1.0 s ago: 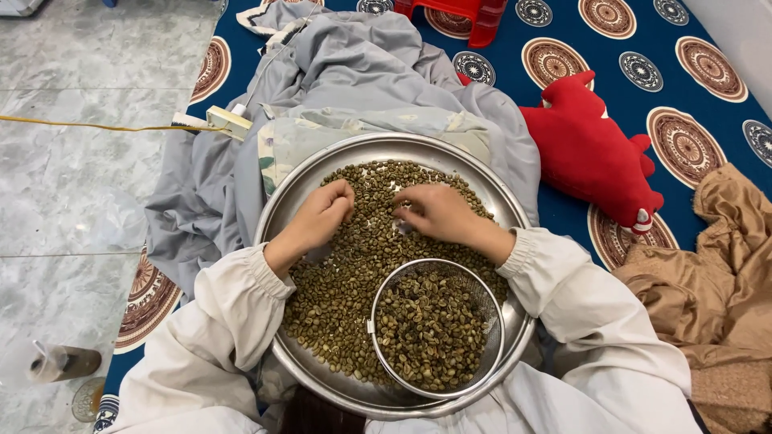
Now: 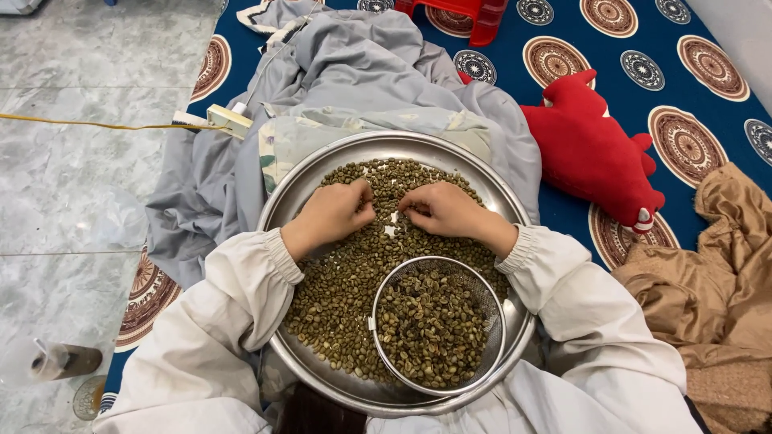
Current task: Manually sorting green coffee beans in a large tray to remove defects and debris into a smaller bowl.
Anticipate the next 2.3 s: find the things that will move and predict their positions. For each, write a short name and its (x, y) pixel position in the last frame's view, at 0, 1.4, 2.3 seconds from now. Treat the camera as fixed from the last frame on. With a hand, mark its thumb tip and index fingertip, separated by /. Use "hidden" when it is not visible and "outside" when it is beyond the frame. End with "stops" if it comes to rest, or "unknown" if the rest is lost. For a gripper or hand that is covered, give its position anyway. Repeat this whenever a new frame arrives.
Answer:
left hand: (369, 207)/(362, 202) (387, 192)/(383, 193) (404, 224)/(403, 225)
right hand: (410, 213)/(400, 210) (432, 225)/(425, 219) (426, 228)/(418, 221)

